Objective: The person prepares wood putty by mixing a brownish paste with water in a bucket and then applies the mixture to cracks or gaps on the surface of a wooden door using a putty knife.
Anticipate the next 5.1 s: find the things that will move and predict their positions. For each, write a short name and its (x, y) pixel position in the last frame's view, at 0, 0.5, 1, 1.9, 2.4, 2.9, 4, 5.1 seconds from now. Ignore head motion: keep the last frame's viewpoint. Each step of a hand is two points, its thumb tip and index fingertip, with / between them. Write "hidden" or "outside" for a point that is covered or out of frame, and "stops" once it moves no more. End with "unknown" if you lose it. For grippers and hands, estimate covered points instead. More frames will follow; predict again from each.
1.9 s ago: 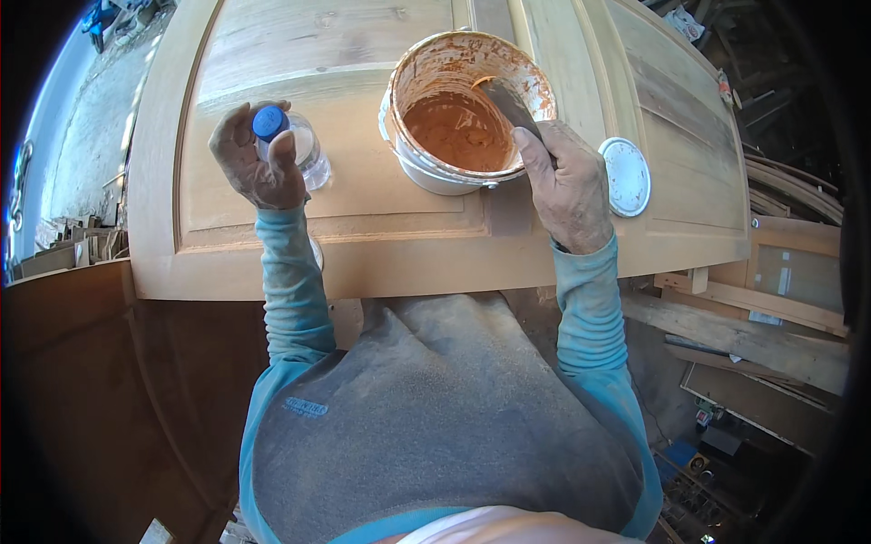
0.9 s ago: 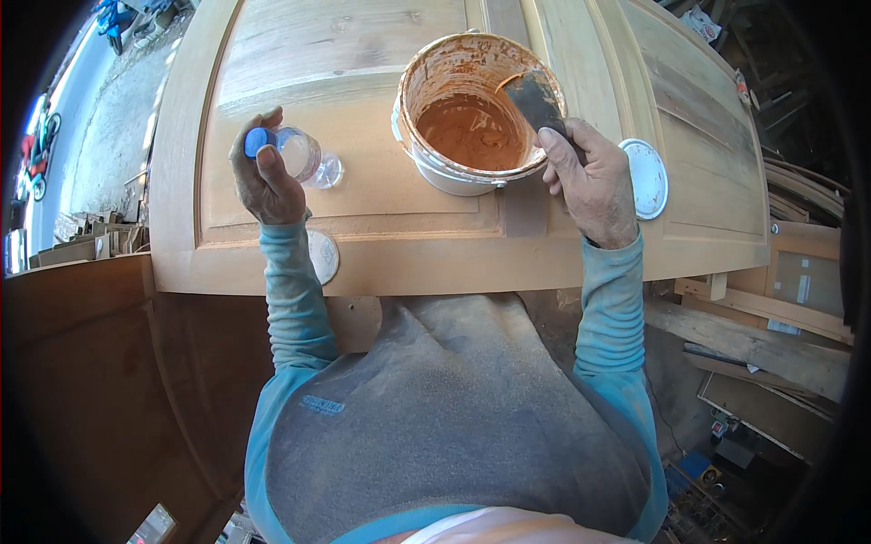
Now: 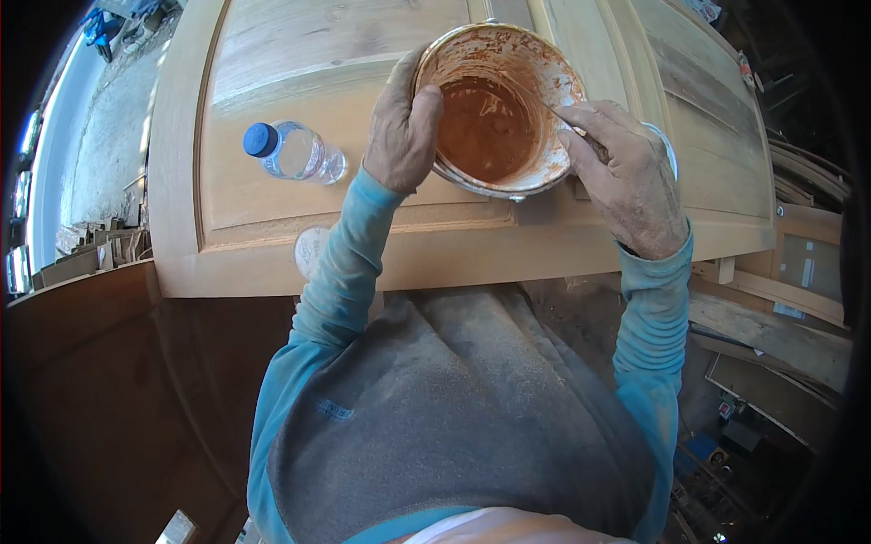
white bucket of brown putty: (495, 112) (517, 168) (509, 180) (517, 185) (522, 185) (528, 185) (521, 194) (534, 194)
left hand: (441, 91)/(432, 53) (482, 198)/(460, 123) (460, 218)/(426, 136) (485, 238)/(470, 159) (489, 234)/(470, 149) (499, 231)/(484, 150) (483, 229)/(473, 156) (503, 243)/(492, 169)
right hand: (573, 134)/(568, 114) (520, 188)/(515, 183) (518, 187)/(514, 178) (531, 194)/(528, 186) (478, 213)/(471, 204) (489, 208)/(486, 202) (505, 206)/(500, 203) (506, 203)/(502, 199)

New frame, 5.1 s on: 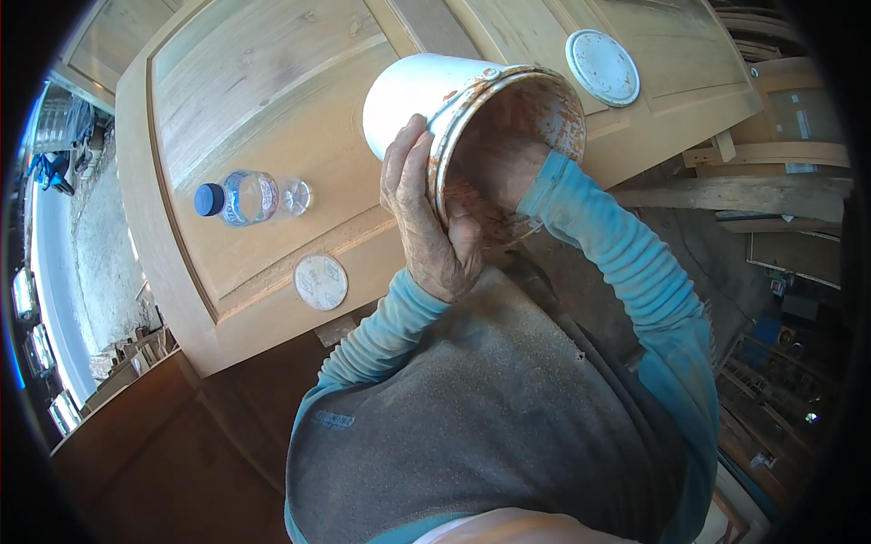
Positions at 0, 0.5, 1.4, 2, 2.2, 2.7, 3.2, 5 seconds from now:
white bucket of brown putty: (474, 140) (472, 144) (473, 144) (468, 136) (466, 135) (461, 137) (464, 138) (452, 138)
left hand: (463, 202)/(420, 134) (469, 223)/(399, 133) (476, 215)/(407, 129) (432, 185)/(381, 115) (435, 184)/(380, 114) (434, 185)/(391, 120) (440, 190)/(399, 124) (431, 189)/(387, 124)
right hand: (469, 162)/(465, 161) (459, 164)/(450, 161) (459, 151)/(452, 149) (457, 157)/(452, 157) (456, 148)/(450, 147) (485, 140)/(483, 139) (484, 133)/(482, 135) (474, 138)/(473, 134)

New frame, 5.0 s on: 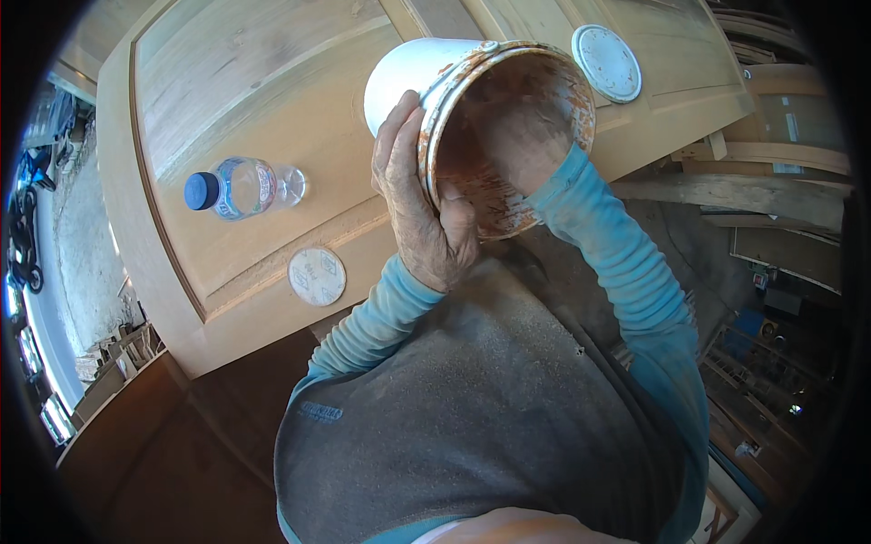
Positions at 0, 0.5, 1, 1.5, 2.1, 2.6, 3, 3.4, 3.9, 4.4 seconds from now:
left hand: (455, 184)/(409, 111) (467, 198)/(410, 121) (459, 203)/(399, 125) (476, 213)/(408, 121) (495, 210)/(431, 118) (479, 197)/(440, 124) (499, 213)/(447, 131) (491, 209)/(432, 126) (489, 209)/(429, 129) (482, 201)/(425, 124)
right hand: (484, 130)/(481, 125) (477, 151)/(475, 147) (487, 140)/(481, 131) (487, 156)/(481, 152) (477, 155)/(473, 153) (483, 149)/(477, 139) (486, 162)/(475, 141) (511, 139)/(503, 122) (480, 156)/(472, 149) (483, 159)/(472, 151)

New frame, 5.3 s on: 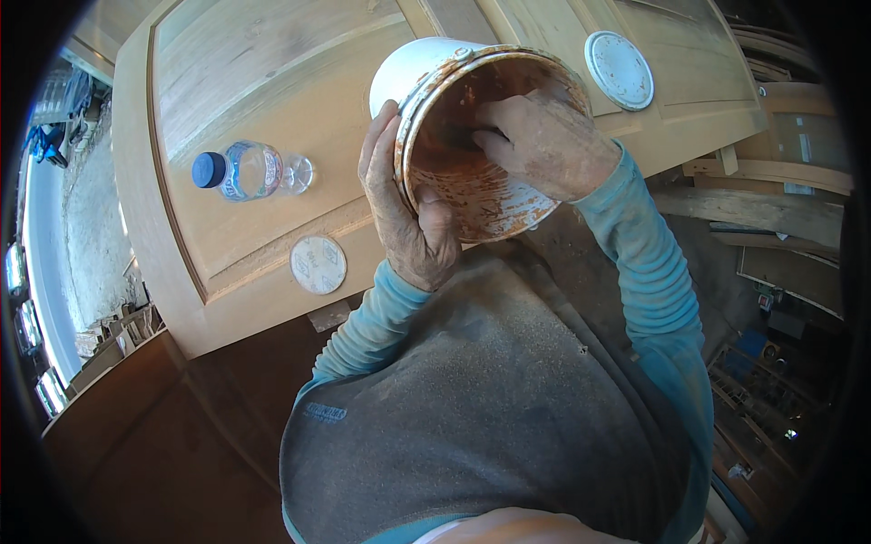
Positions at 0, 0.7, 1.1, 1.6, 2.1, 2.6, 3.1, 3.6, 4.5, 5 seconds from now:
white bucket of brown putty: (479, 136) (450, 108) (392, 87) (480, 44) stops
putty knife: (470, 135) (508, 110) (538, 96) (612, 90) (712, 96) (693, 54) outside outside outside (538, 2)
left hand: (443, 197)/(383, 119) (378, 136)/(351, 88) (330, 104)/(311, 71) (510, 128)/(454, 91) (570, 35)/(529, 4) outside (568, 6)/outside (543, 157)/(538, 140) (532, 163)/(526, 152) (531, 161)/(524, 152)
right hand: (486, 137)/(491, 135) (550, 127)/(558, 124) (574, 108)/(572, 109) (639, 99)/(624, 106) (720, 97)/(708, 96) (700, 55)/(690, 54) outside outside outside outside

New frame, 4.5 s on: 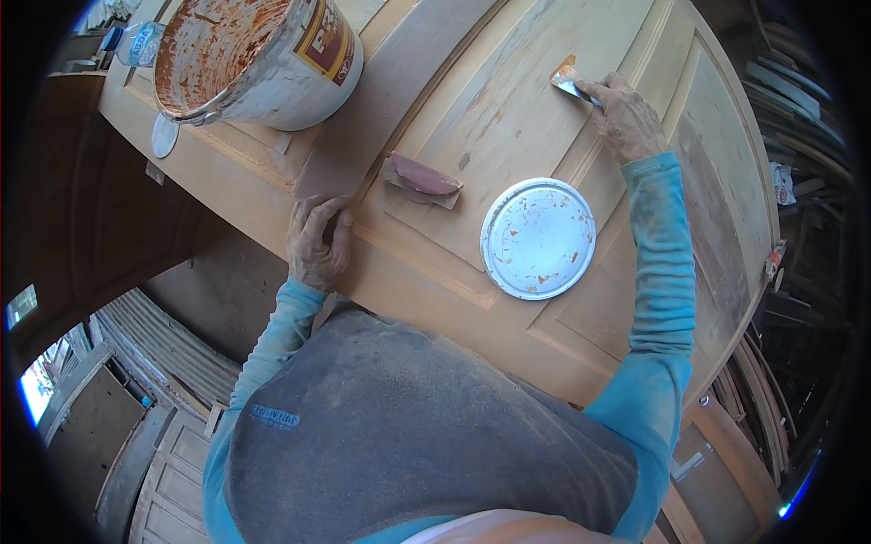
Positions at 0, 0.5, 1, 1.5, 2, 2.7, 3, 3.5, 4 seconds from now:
putty knife: (574, 88) (562, 103) (566, 109) (531, 146) (556, 149) (543, 175) (521, 160) (499, 162) (494, 204)
round white bucket lid: (538, 238) (538, 238) (538, 238) (538, 238) (538, 238) (538, 238) (536, 247) (531, 300) (527, 317)
sanding block with sandpaper: (423, 180) (423, 180) (423, 180) (423, 180) (423, 180) (334, 159) (314, 141) stops
right hand: (596, 106)/(581, 85) (586, 121)/(570, 102) (595, 123)/(575, 101) (564, 170)/(542, 146) (582, 177)/(568, 147) (551, 206)/(551, 170) (537, 184)/(532, 151) (514, 186)/(510, 161) (511, 225)/(505, 200)

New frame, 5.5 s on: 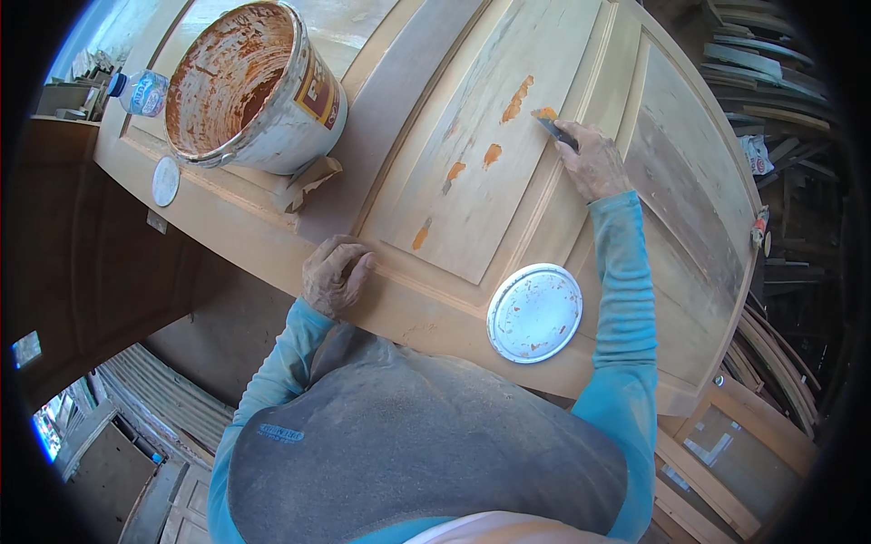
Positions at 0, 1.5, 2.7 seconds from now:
putty knife: (555, 129) (518, 115) (547, 112)
right hand: (562, 145)/(561, 124) (532, 125)/(532, 111) (553, 120)/(545, 102)

